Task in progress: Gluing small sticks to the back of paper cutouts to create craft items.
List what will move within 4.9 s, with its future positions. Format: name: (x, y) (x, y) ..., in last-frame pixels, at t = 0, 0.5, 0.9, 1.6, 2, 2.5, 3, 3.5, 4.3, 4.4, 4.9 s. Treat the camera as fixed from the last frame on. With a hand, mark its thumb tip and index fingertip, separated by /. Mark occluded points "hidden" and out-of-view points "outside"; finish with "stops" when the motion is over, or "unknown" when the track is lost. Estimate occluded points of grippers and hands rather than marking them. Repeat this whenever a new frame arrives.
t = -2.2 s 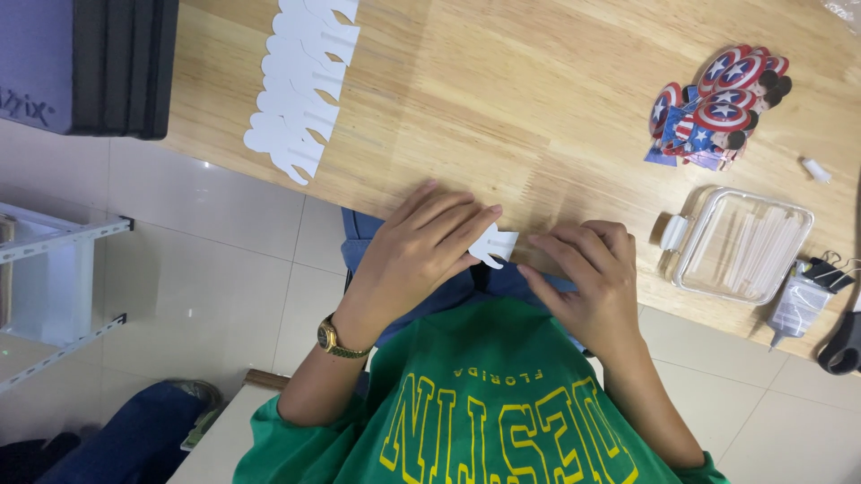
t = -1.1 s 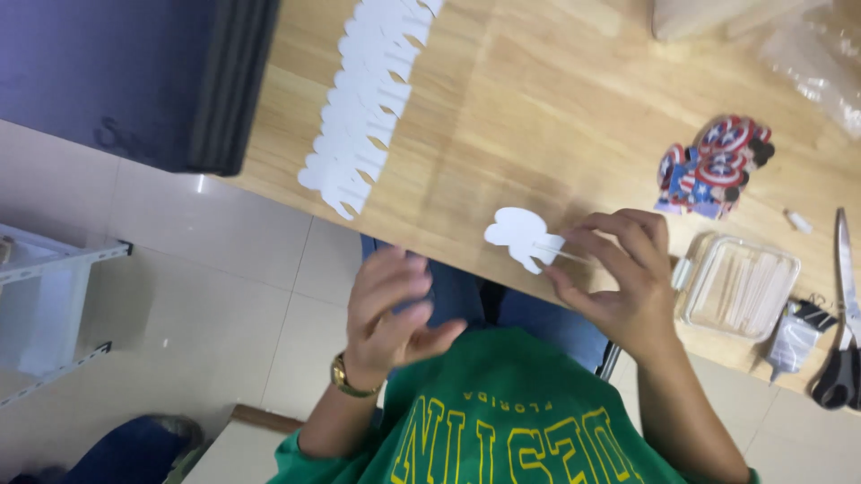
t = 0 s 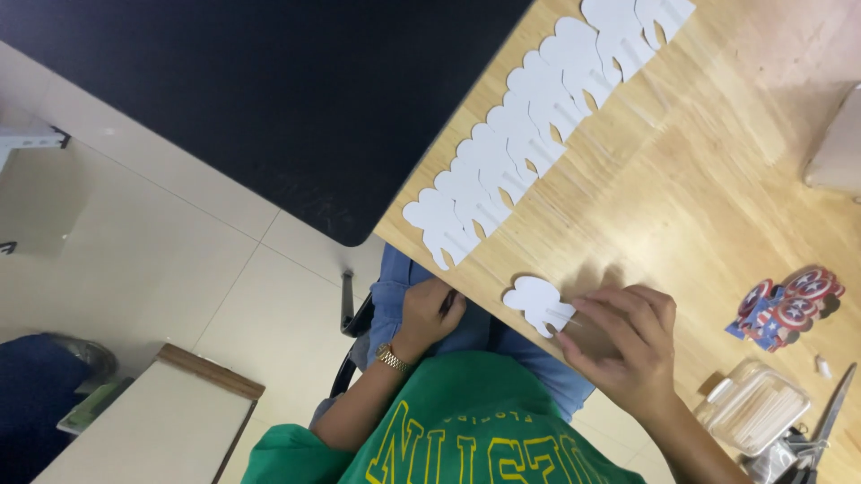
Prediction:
paper figure cutout with stick: (538, 304) (647, 245) outside outside outside stops
glue tube with binder clip: (780, 461) (780, 461) (780, 461) (780, 461) (780, 461) (780, 461) (780, 461) (786, 470) outside outside outside
left hand: (458, 290)/(460, 290) (463, 289)/(449, 304) (464, 290)/(453, 297) (464, 287)/(459, 289) (462, 290)/(458, 292) (460, 295)/(457, 300) (633, 464)/(637, 459) (798, 447)/(808, 456) outside outside outside
right hand: (555, 329)/(578, 301) (659, 273)/(693, 244) (744, 2)/outside outside outside outside/(860, 316) outside (797, 478)/(789, 480) outside outside outside

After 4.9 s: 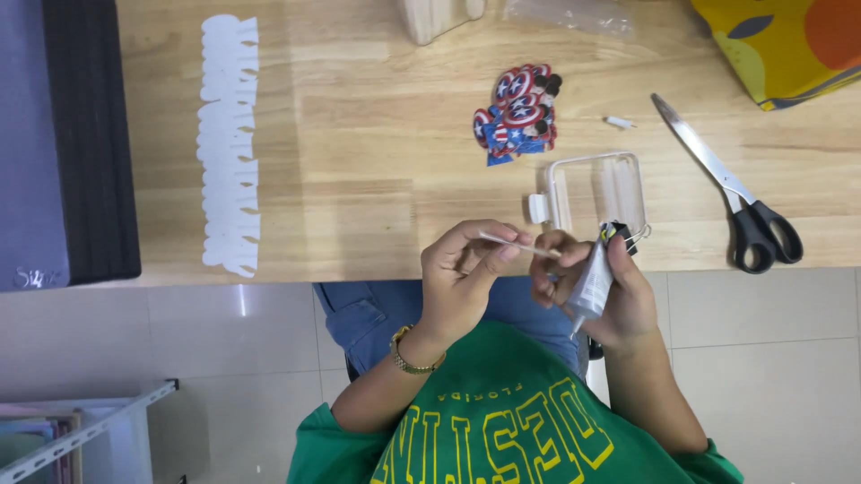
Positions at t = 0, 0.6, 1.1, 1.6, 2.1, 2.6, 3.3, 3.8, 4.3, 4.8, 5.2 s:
glue tube with binder clip: (595, 280) (534, 294) (503, 315) (574, 265) (590, 302) (578, 306) (567, 305) (571, 302) (573, 301) stops
small clear plastic stick: (519, 245) (463, 279) (446, 326) (474, 309) (506, 347) stops
left hand: (518, 247)/(517, 236) (400, 244)/(450, 245) (461, 322)/(473, 292) (475, 312)/(488, 297) (503, 344)/(517, 337) stops
right hand: (623, 240)/(562, 260) (557, 265)/(498, 279) (499, 299)/(473, 311) (600, 249)/(574, 254) (631, 287)/(580, 285) (609, 292)/(579, 284) (596, 292)/(564, 287) (601, 290)/(569, 284) (598, 290)/(568, 283) (605, 289)/(578, 281) (606, 290)/(584, 277)

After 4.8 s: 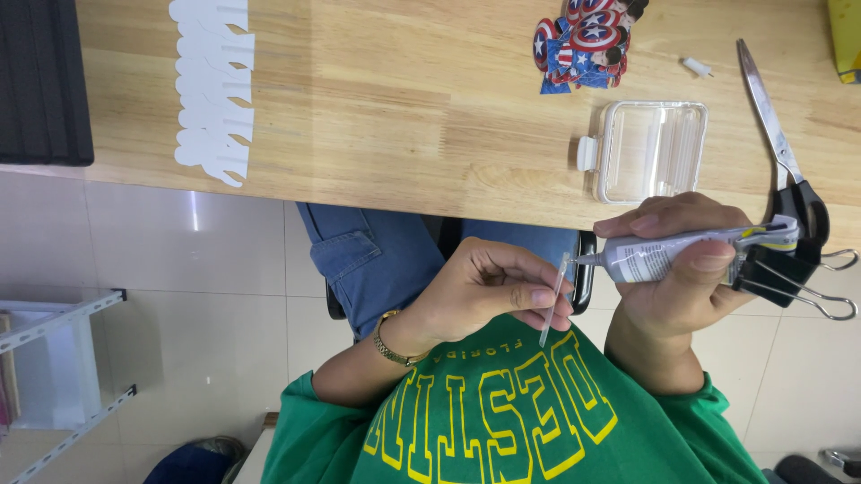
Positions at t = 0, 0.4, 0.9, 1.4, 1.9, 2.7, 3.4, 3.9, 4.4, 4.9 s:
Captain America paper cutout: hidden hidden hidden hidden hidden hidden (595, 32) (593, 26) (602, 16) (599, 19)
glue tube with binder clip: (674, 254) (674, 252) (667, 264) (733, 233) (752, 189) (726, 185) stops
small clear plastic stick: (554, 300) (554, 300) (555, 298) (551, 296) (521, 244) (609, 209) (659, 197) (659, 193) (667, 191) (672, 189)
left hand: (553, 297)/(565, 290) (553, 297)/(566, 289) (554, 298)/(567, 291) (548, 291)/(563, 287) (519, 236)/(532, 228) (625, 203)/(630, 201) (573, 77)/(598, 6) (573, 79)/(590, 19) (591, 62)/outside (621, 49)/outside
right hand: (716, 245)/(655, 233) (718, 246)/(665, 229) (696, 264)/(640, 235) (747, 252)/(727, 211) (771, 180)/(757, 210) (604, 222)/(584, 222) (662, 208)/(642, 208) (662, 202)/(643, 201) (669, 199)/(650, 199) (671, 201)/(658, 196)

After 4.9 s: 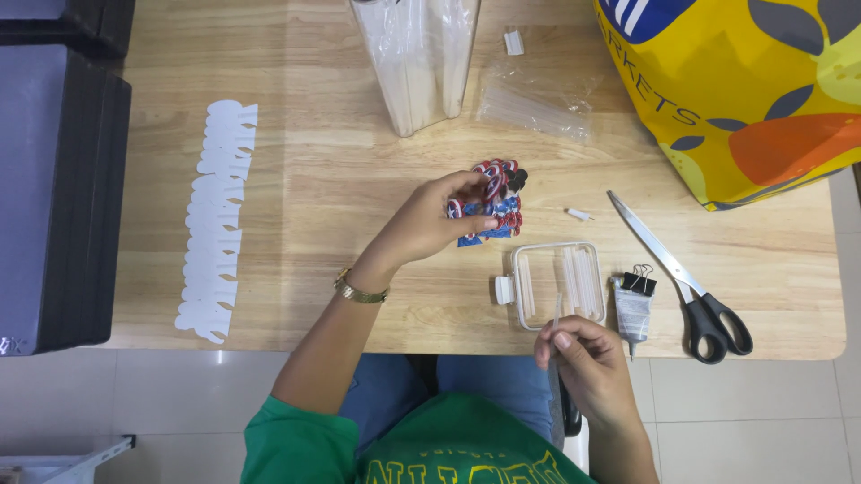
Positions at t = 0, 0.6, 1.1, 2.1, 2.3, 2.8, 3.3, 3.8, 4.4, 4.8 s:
Captain America paper cutout: (472, 206) (393, 369) (365, 396) (362, 396) (359, 394) (350, 329) (356, 319) stops
small clear plastic stick: (556, 327) (446, 390) (425, 416) (422, 410) (422, 408) (379, 339) (387, 323) (381, 318) stops
left hand: (491, 225)/(491, 185) (380, 417)/(424, 333) (354, 447)/(396, 361) (349, 451)/(393, 362) (346, 447)/(387, 356) (305, 334)/(285, 304) (358, 328)/(355, 314) (356, 317)/(360, 311) stops
right hand: (557, 337)/(545, 333) (460, 407)/(467, 392) (438, 432)/(449, 421) (433, 426)/(443, 413) (433, 422)/(444, 409) (398, 342)/(397, 338) (403, 320)/(401, 310) (385, 315)/(383, 313) stops

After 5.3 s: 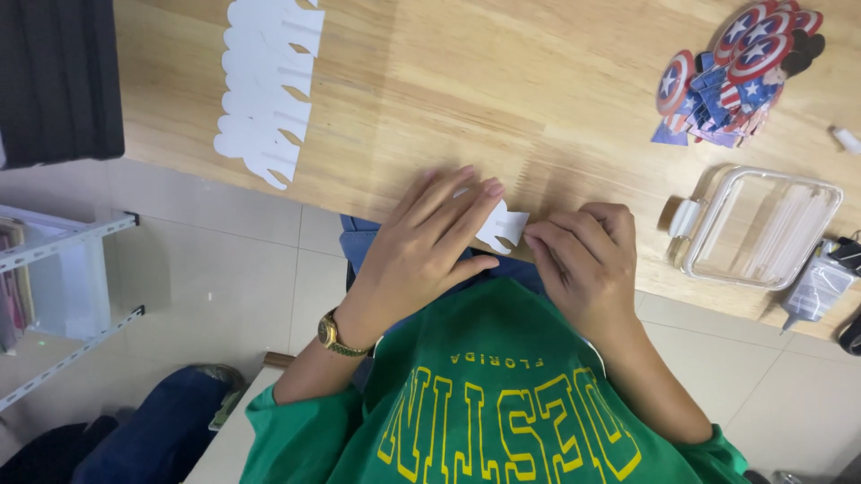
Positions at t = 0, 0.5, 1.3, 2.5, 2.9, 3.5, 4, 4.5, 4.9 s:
Captain America paper cutout: (490, 221) (486, 229) (486, 234) (486, 229) (530, 177) outside outside outside outside
small clear plastic stick: (521, 230) (521, 236) (526, 246) (526, 240) (580, 202) outside outside outside outside
left hand: (507, 256)/(504, 187) (486, 246)/(502, 183) (487, 245)/(498, 237) (483, 250)/(495, 202) (433, 256)/(427, 217) (422, 226)/(418, 230) (408, 230)/(411, 228) stops
right hand: (530, 229)/(530, 225) (525, 246)/(535, 229) (537, 251)/(540, 244) (510, 252)/(527, 219) (558, 212)/(587, 166) outside outside outside outside

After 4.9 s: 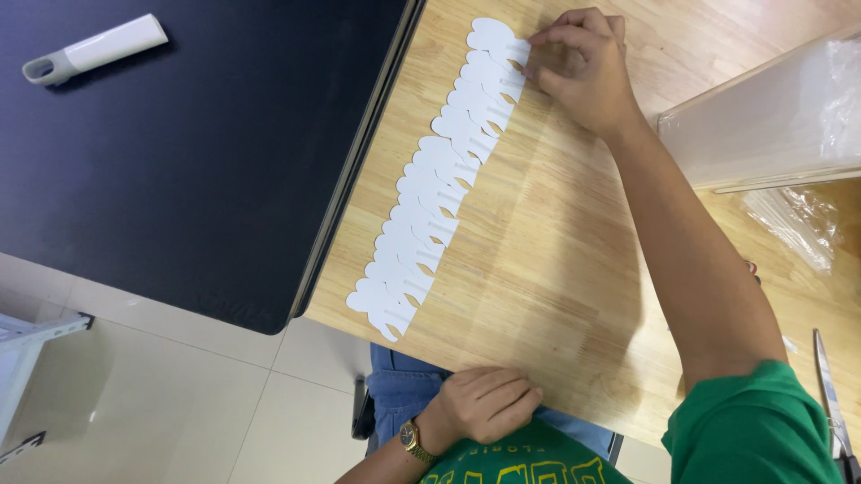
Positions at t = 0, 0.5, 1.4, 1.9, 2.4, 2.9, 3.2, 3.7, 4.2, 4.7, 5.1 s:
glue tube with binder clip: (797, 455) (797, 455) (797, 455) (797, 455) (803, 455) outside outside outside outside outside outside
small clear plastic stick: hidden hidden hidden hidden hidden hidden hidden hidden hidden (791, 473) outside
clear plastic box of sticks: (746, 404) (746, 404) (746, 404) (746, 404) (746, 404) (746, 404) (744, 403) (720, 394) (743, 402) stops
left hand: (536, 399)/(534, 395) (534, 399)/(538, 400) outside (686, 438)/(649, 440) (783, 415)/(777, 427) (735, 392)/(733, 413) (735, 390)/(735, 410) (712, 396)/(708, 415) (741, 410)/(739, 410) outside/(792, 478) outside
right hand: (527, 72)/(529, 46) (681, 115)/(648, 98) outside outside (808, 447)/(820, 459) outside outside outside outside outside outside

